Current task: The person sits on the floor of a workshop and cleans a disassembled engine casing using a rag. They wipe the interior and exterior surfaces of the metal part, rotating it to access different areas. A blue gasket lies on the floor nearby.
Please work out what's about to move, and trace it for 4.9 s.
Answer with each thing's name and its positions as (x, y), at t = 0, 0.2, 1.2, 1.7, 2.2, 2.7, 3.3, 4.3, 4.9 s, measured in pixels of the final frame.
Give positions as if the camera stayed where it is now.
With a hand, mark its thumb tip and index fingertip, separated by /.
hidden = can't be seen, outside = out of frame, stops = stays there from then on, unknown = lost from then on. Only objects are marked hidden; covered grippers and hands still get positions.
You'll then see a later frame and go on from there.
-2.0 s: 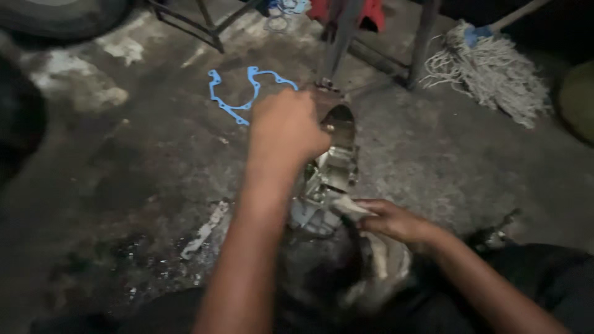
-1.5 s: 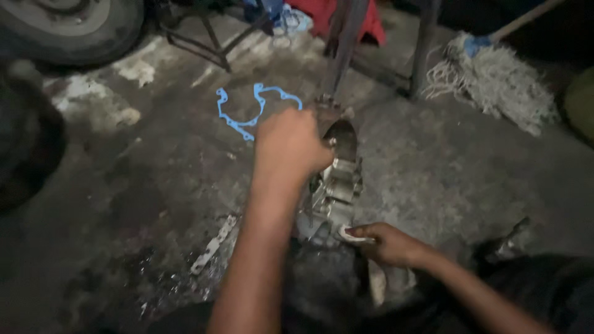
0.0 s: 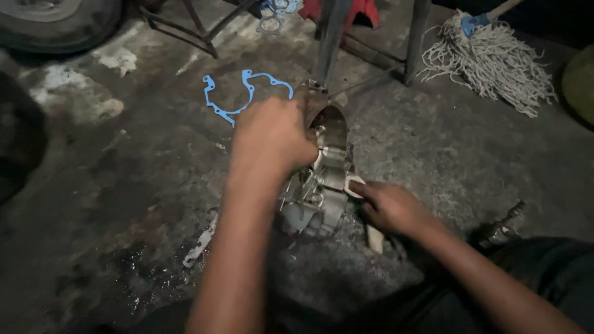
dirty off-white rag: (367, 212) (358, 216) (356, 226) (362, 243) (378, 232) (356, 188) (358, 200) (363, 187) (361, 202)
left hand: (301, 137)/(297, 105) (301, 132)/(296, 85) (302, 129)/(286, 65) (307, 134)/(295, 70) (303, 129)/(293, 99) (301, 134)/(292, 115) (305, 145)/(315, 108) (302, 146)/(311, 119) (304, 143)/(310, 94)
right hand: (365, 209)/(350, 184) (354, 211)/(344, 186) (353, 219)/(352, 204) (361, 221)/(357, 204) (362, 215)/(350, 189) (363, 204)/(350, 186) (355, 213)/(348, 189) (383, 202)/(367, 189) (374, 224)/(357, 200)

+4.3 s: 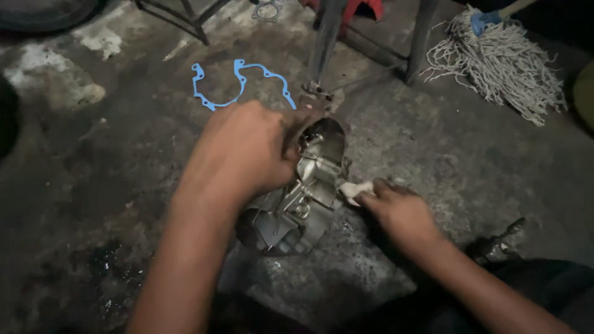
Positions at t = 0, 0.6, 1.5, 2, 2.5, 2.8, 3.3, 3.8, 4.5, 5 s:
metal engine casing: (297, 183) (298, 180) (300, 181) (299, 181) (299, 181) (296, 186) (290, 163) (283, 187) (281, 213) (279, 214)
dirty off-white rag: (356, 193) (353, 209) (364, 231) (342, 235) (342, 231) (328, 229) (384, 158) (380, 163) (337, 199) (350, 233)
left hand: (289, 152)/(300, 122) (292, 147)/(301, 93) (289, 148)/(303, 71) (285, 144)/(295, 63) (286, 148)/(296, 71) (297, 149)/(293, 72) (273, 183)/(223, 118) (268, 143)/(245, 132) (273, 152)/(256, 145) (307, 163)/(270, 145)
right hand: (377, 211)/(360, 196) (366, 233)/(349, 207) (371, 250)/(353, 220) (340, 242)/(322, 212) (337, 232)/(324, 201) (336, 242)/(326, 209) (405, 133)/(398, 121) (388, 151)/(385, 133) (350, 220)/(335, 192) (336, 225)/(324, 196)

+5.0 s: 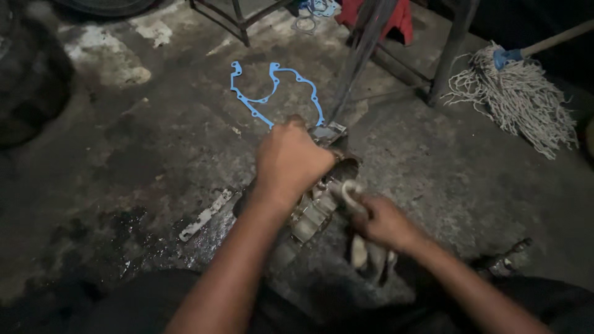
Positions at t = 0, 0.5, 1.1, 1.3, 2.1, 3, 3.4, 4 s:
dirty off-white rag: (362, 227) (357, 190) (325, 227) (351, 188) (316, 234) (336, 214) (337, 199) (343, 200)
left hand: (337, 153)/(303, 134) (336, 148)/(308, 131) (331, 143)/(311, 129) (331, 147)/(314, 137) (339, 146)/(314, 131) (330, 150)/(319, 141) (335, 151)/(321, 141) (339, 153)/(325, 140)
right hand: (349, 219)/(341, 190) (356, 212)/(347, 186) (342, 235)/(337, 218) (358, 211)/(352, 196) (328, 245)/(317, 234) (345, 230)/(334, 204) (345, 216)/(336, 195) (346, 219)/(349, 210)

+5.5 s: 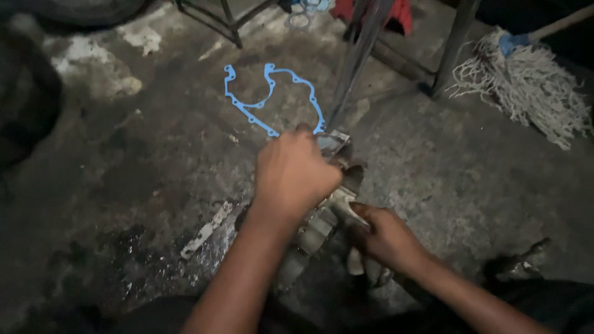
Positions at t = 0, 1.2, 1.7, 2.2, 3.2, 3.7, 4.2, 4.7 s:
dirty off-white rag: (357, 227) (364, 184) (363, 187) (331, 230) (330, 224) (335, 211) (333, 216) (315, 238)
left hand: (333, 161)/(307, 148) (340, 165)/(319, 155) (346, 168)/(325, 158) (350, 164)/(328, 155) (335, 161)/(309, 148) (340, 166)/(318, 154) (336, 165)/(317, 157) (332, 161)/(316, 154)
right hand: (354, 227)/(347, 205) (372, 220)/(369, 202) (373, 218)/(364, 197) (340, 253)/(325, 221) (339, 252)/(330, 217) (341, 234)/(330, 204) (345, 240)/(332, 214) (326, 258)/(319, 246)

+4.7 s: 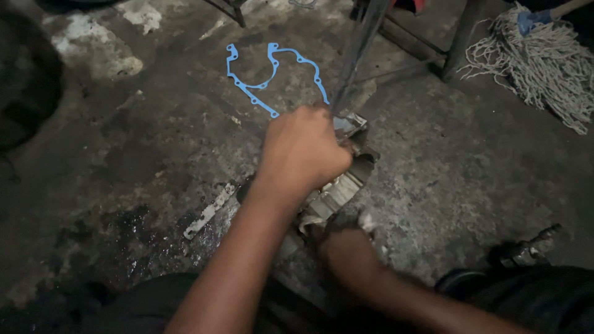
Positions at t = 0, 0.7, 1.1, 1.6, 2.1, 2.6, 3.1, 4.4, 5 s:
metal engine casing: (314, 186) (314, 185) (319, 190) (311, 198) (302, 180) (311, 187) (314, 198) (352, 192) (387, 167)
dirty off-white rag: (320, 225) (313, 227) (364, 188) (353, 193) (353, 189) (354, 212) (353, 189) (396, 185) (404, 207)
left hand: (338, 145)/(321, 138) (335, 148)/(321, 138) (346, 149)/(321, 136) (339, 175)/(293, 107) (284, 213)/(260, 178) (288, 173)/(255, 174) (285, 159)/(255, 147) (322, 143)/(305, 122) (405, 193)/(417, 72)
right hand: (331, 245)/(324, 233) (330, 242)/(316, 230) (384, 210)/(374, 187) (363, 227)/(351, 188) (362, 220)/(352, 185) (369, 244)/(353, 208) (364, 214)/(352, 187) (396, 206)/(387, 174) (374, 201)/(365, 182)

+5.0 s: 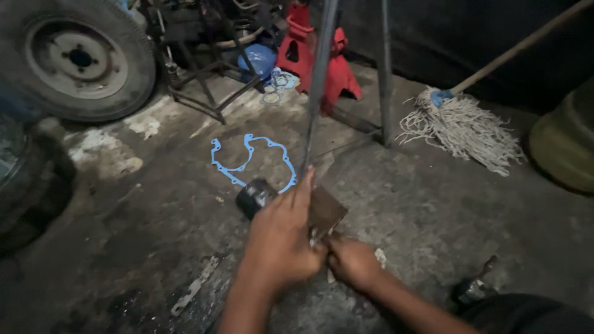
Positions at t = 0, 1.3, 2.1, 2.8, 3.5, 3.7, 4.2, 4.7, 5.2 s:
metal engine casing: (302, 223) (289, 226) (291, 233) (281, 240) (286, 239) (283, 240) (288, 236) stops
dirty off-white rag: (357, 260) (359, 264) (360, 288) (288, 216) (301, 211) (291, 236) (347, 243) (385, 257) (323, 289)
left hand: (320, 241)/(307, 163) (299, 268)/(267, 204) (307, 271)/(243, 204) (305, 283)/(247, 208) (298, 276)/(246, 207) (303, 279)/(242, 207) (297, 280)/(245, 202) (296, 277)/(245, 199) (297, 273)/(242, 200)
right hand: (332, 258)/(323, 242) (322, 261)/(324, 255) (357, 289)/(339, 280) (291, 242)/(280, 217) (302, 233)/(293, 216) (309, 264)/(287, 246) (326, 218)/(319, 201) (368, 226)/(358, 210) (322, 300)/(312, 291)

